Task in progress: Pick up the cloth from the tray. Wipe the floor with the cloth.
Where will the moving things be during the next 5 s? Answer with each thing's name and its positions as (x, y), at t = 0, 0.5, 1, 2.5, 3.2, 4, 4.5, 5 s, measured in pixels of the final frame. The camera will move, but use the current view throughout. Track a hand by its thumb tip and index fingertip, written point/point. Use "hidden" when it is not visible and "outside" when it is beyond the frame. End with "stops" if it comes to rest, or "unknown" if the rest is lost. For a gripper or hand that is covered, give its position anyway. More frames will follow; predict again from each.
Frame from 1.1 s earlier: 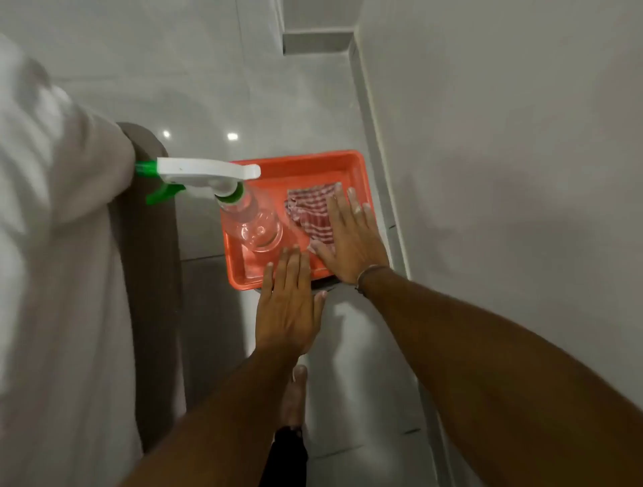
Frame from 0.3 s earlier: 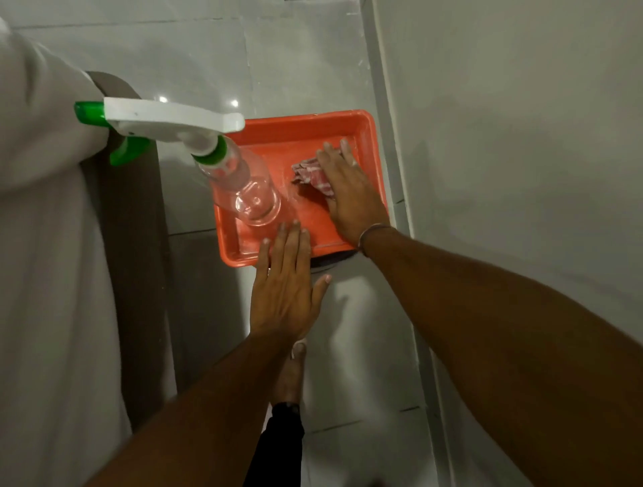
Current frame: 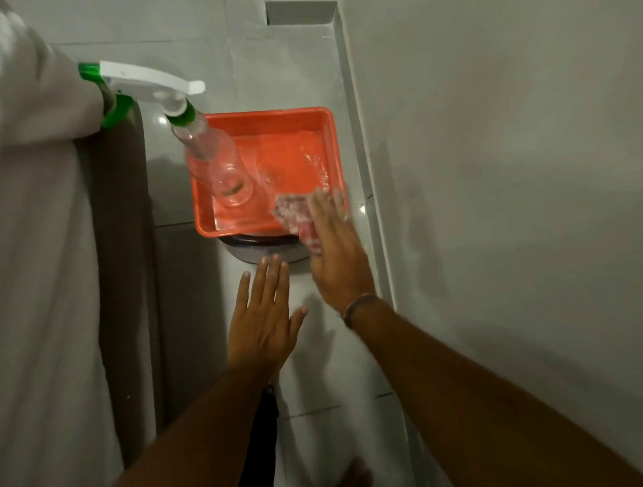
red and white checkered cloth: (304, 218) (351, 340) (350, 316) (374, 371) (357, 268) (372, 356) (359, 283) (384, 391)
left hand: (305, 309)/(281, 272) (339, 370)/(321, 336) (320, 349)/(308, 322) (319, 350)/(309, 322) (319, 349)/(308, 322) (318, 350)/(308, 323) (319, 350)/(309, 323) (322, 413)/(311, 380)
right hand: (314, 248)/(322, 207) (355, 351)/(356, 325) (338, 325)/(351, 302) (368, 382)/(378, 360) (350, 282)/(364, 262) (366, 363)/(377, 340) (355, 297)/(367, 275) (384, 391)/(382, 376)

